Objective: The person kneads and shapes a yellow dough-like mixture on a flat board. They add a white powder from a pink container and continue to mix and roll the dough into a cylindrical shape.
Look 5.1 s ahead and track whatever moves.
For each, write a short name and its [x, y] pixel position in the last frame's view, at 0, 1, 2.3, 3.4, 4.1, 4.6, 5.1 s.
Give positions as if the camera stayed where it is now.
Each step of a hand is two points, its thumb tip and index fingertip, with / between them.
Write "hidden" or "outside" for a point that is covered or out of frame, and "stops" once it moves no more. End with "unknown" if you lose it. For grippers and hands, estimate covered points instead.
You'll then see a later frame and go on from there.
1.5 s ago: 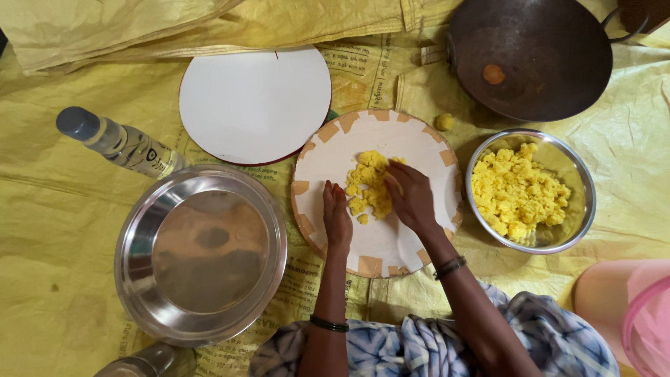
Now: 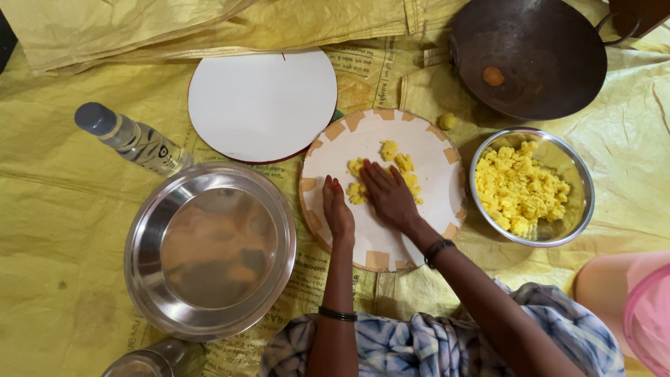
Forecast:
pink plastic flour bucket: [628, 306] [628, 306] [628, 306] [628, 306] outside outside outside
pink bucket lid: [653, 323] [653, 323] [653, 323] [653, 323] outside outside outside
left hand: [334, 183]/[328, 177] [336, 184]/[330, 179] [336, 185]/[332, 178] [415, 221]/[410, 212] outside outside outside
right hand: [365, 195]/[362, 171] [384, 183]/[389, 155] [409, 191]/[404, 184] [548, 205]/[545, 191] outside outside outside

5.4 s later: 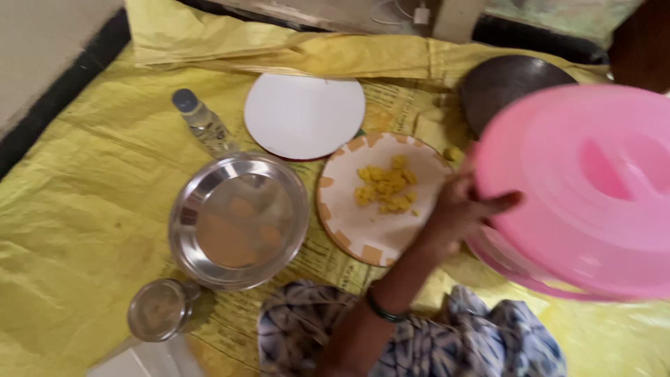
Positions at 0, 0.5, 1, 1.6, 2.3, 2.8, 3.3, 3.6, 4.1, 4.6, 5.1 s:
pink plastic flour bucket: [571, 209] [323, 91] [295, 87] [300, 77] stops
pink bucket lid: [597, 186] [322, 65] [293, 61] [297, 57] [296, 60] [300, 57] [298, 58] [293, 54] outside [404, 68] [395, 80]
left hand: [515, 198]/[498, 173] [272, 91]/[269, 82] [254, 88]/[255, 92] [277, 114]/[280, 114] [278, 107]/[282, 111] [275, 95]/[260, 101] [289, 107]/[281, 112] [283, 96]/[281, 96] [382, 55]/[385, 40] [399, 113]/[410, 91] [307, 143]/[299, 136]
right hand: [669, 178]/[648, 169] [414, 60]/[384, 69] [374, 87]/[369, 88] [400, 190]/[411, 182] [400, 189]/[411, 182] [404, 187]/[414, 181] [401, 186]/[411, 180] [401, 184]/[412, 178] [404, 184]/[414, 178] [406, 182]/[416, 176] [396, 185]/[407, 178]

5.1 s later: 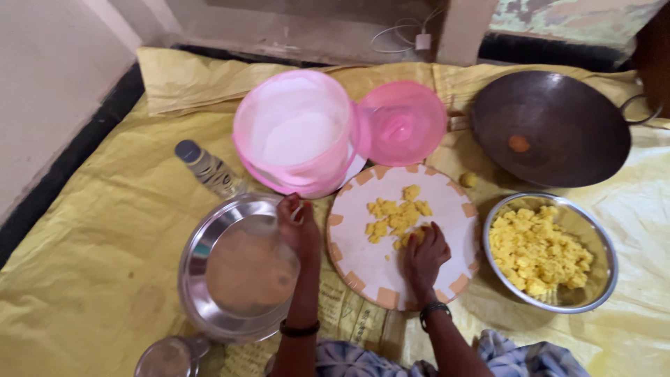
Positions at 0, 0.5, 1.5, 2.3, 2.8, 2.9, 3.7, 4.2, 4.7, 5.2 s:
pink plastic flour bucket: [297, 133] [297, 133] [295, 148] [302, 153] [303, 149] [301, 150] [303, 139] [308, 132] stops
left hand: [310, 202]/[301, 195] [266, 183]/[265, 172] [295, 199]/[302, 199] [304, 214]/[300, 206] [305, 208]/[301, 200] [304, 206]/[302, 199] [314, 193]/[296, 193] [345, 222]/[342, 217] [350, 224]/[348, 219] [349, 220]/[350, 213]
right hand: [411, 236]/[422, 227] [407, 238]/[417, 228] [412, 238]/[422, 228] [314, 186]/[322, 175] [317, 191]/[323, 173] [313, 180]/[323, 165] [416, 225]/[423, 216] [442, 212]/[436, 201] [402, 203]/[421, 185] [389, 218]/[390, 200]

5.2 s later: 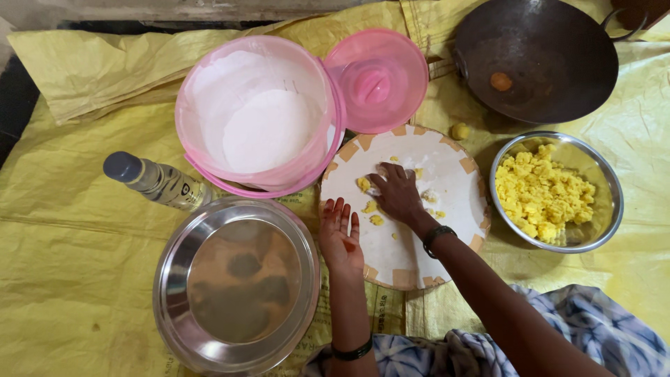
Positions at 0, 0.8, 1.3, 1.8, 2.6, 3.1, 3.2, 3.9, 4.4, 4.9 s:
yellow dough portion: [385, 193] [389, 200] [385, 192] [389, 195] [394, 204] [386, 187] [385, 189] [399, 208] [386, 184] [385, 188]
right hand: [373, 196]/[371, 176] [388, 215]/[392, 176] [386, 191]/[381, 176] [382, 188]/[384, 169] [381, 222]/[380, 198] [380, 186]/[379, 174] [377, 187]/[378, 173] [392, 203]/[422, 180] [386, 171]/[390, 166] [381, 193]/[395, 179]

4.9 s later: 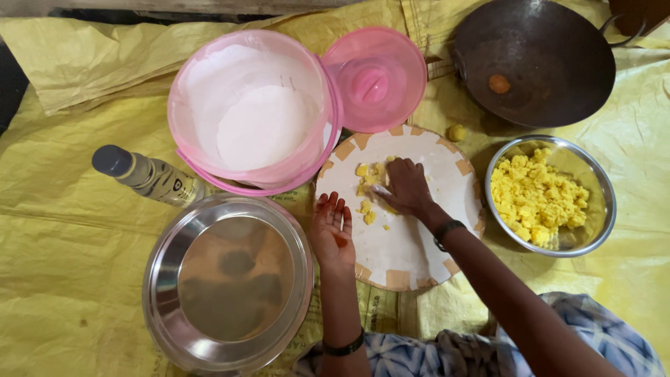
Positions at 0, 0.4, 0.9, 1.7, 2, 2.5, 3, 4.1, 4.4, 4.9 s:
yellow dough portion: [381, 183] [383, 191] [383, 183] [395, 191] [383, 187] [379, 173] [388, 206] [377, 177] [412, 196] [403, 174]
right hand: [376, 188]/[391, 175] [375, 196]/[388, 170] [354, 176]/[366, 169] [385, 189]/[412, 169] [375, 177]/[385, 163] [371, 165]/[383, 157] [389, 208]/[395, 194] [354, 193]/[365, 177] [406, 204]/[414, 190] [389, 171]/[398, 160]

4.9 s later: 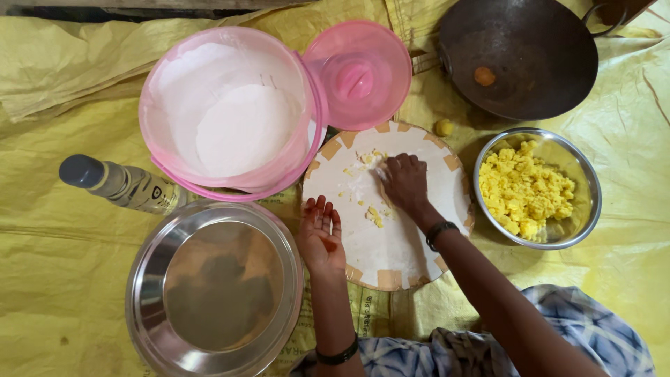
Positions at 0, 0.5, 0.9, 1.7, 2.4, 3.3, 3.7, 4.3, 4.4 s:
yellow dough portion: [393, 176] [387, 172] [388, 192] [380, 178] [386, 188] [390, 208] [392, 206] [385, 211] [384, 215]
right hand: [379, 173]/[388, 162] [368, 155]/[388, 154] [385, 202]/[389, 183] [364, 188]/[368, 172] [370, 220]/[378, 188] [402, 189]/[405, 186] [413, 180]/[415, 164] [368, 182]/[357, 168] [373, 190]/[365, 179]

